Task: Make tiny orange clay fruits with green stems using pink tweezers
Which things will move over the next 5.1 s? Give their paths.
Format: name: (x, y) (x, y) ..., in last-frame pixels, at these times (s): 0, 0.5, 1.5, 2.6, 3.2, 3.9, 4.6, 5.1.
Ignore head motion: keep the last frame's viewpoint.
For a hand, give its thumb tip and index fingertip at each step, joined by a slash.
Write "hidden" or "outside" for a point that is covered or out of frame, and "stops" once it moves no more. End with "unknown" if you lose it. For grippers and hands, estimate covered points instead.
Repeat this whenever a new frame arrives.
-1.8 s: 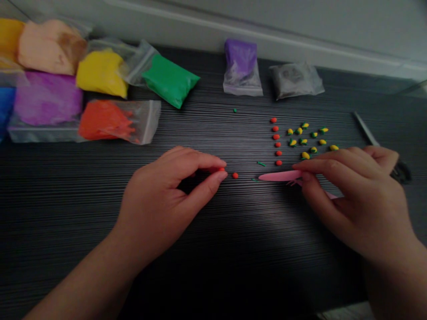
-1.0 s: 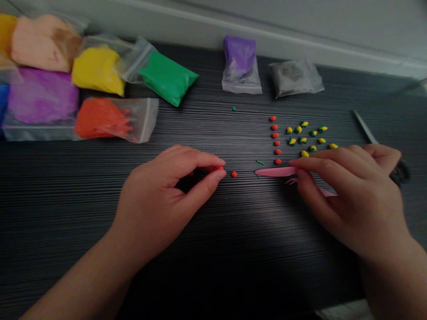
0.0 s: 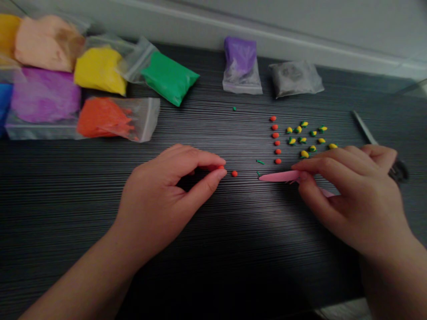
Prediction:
pink plastic clay knife: (294, 175) (295, 169) (289, 169) (286, 169) (284, 171) (304, 194) (286, 218) (299, 222)
tiny orange clay fruit: (221, 167) (221, 167) (221, 167) (220, 169) (219, 170) (210, 164) hidden hidden
left hand: (219, 173)/(222, 166) (219, 173)/(222, 166) (219, 173)/(221, 166) (220, 176)/(221, 168) (220, 176)/(221, 171) (219, 171)/(226, 154) unknown
right hand: (302, 178)/(299, 175) (305, 177)/(299, 169) (304, 175)/(295, 167) (303, 176)/(291, 169) (301, 179)/(288, 172) (316, 220)/(302, 195) (300, 238)/(295, 225) (331, 226)/(319, 206)

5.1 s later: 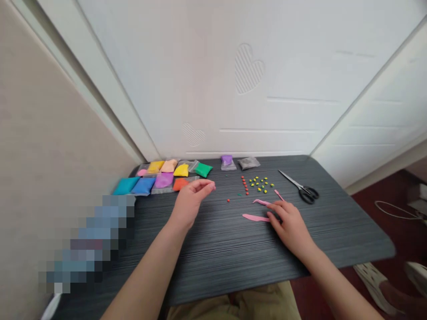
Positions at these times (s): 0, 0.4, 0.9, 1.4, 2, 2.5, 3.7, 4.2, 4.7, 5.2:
pink curved tweezers: (267, 204) (264, 198) (265, 183) (267, 179) (269, 202) (258, 190) (262, 196) (260, 192) stops
right hand: (272, 214)/(266, 207) (268, 200)/(266, 202) (267, 179)/(258, 174) (273, 176)/(265, 179) (251, 206)/(254, 207) (245, 193)/(242, 193) (248, 205)/(245, 199) (247, 201)/(245, 199) stops

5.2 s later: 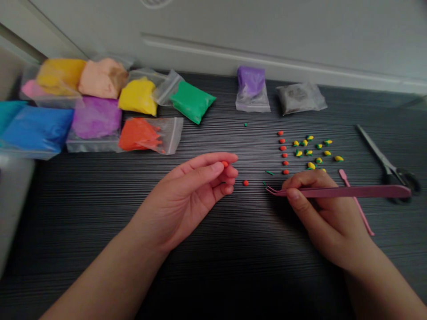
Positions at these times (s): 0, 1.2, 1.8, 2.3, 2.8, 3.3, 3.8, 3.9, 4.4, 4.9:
pink curved tweezers: (338, 192) (344, 191) (347, 192) (352, 192) (349, 182) (360, 174) (368, 179) (367, 184) (375, 189) (327, 182)
right hand: (289, 197)/(286, 193) (291, 200)/(289, 198) (293, 198)/(289, 188) (296, 196)/(292, 190) (307, 193)/(300, 193) (376, 159)/(364, 175) (353, 179)/(351, 170) (347, 185)/(347, 173) (351, 182)/(334, 187) (298, 189)/(290, 193)

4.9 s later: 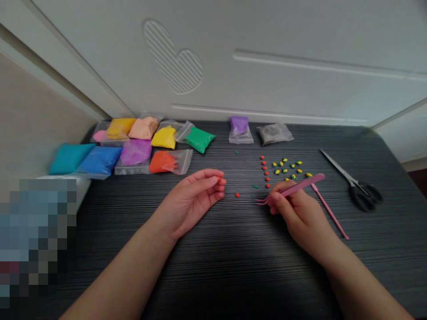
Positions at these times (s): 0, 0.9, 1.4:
pink curved tweezers: (292, 189) (304, 179) (295, 189)
right hand: (272, 196)/(270, 201) (294, 179)/(289, 180) (272, 201)/(270, 202)

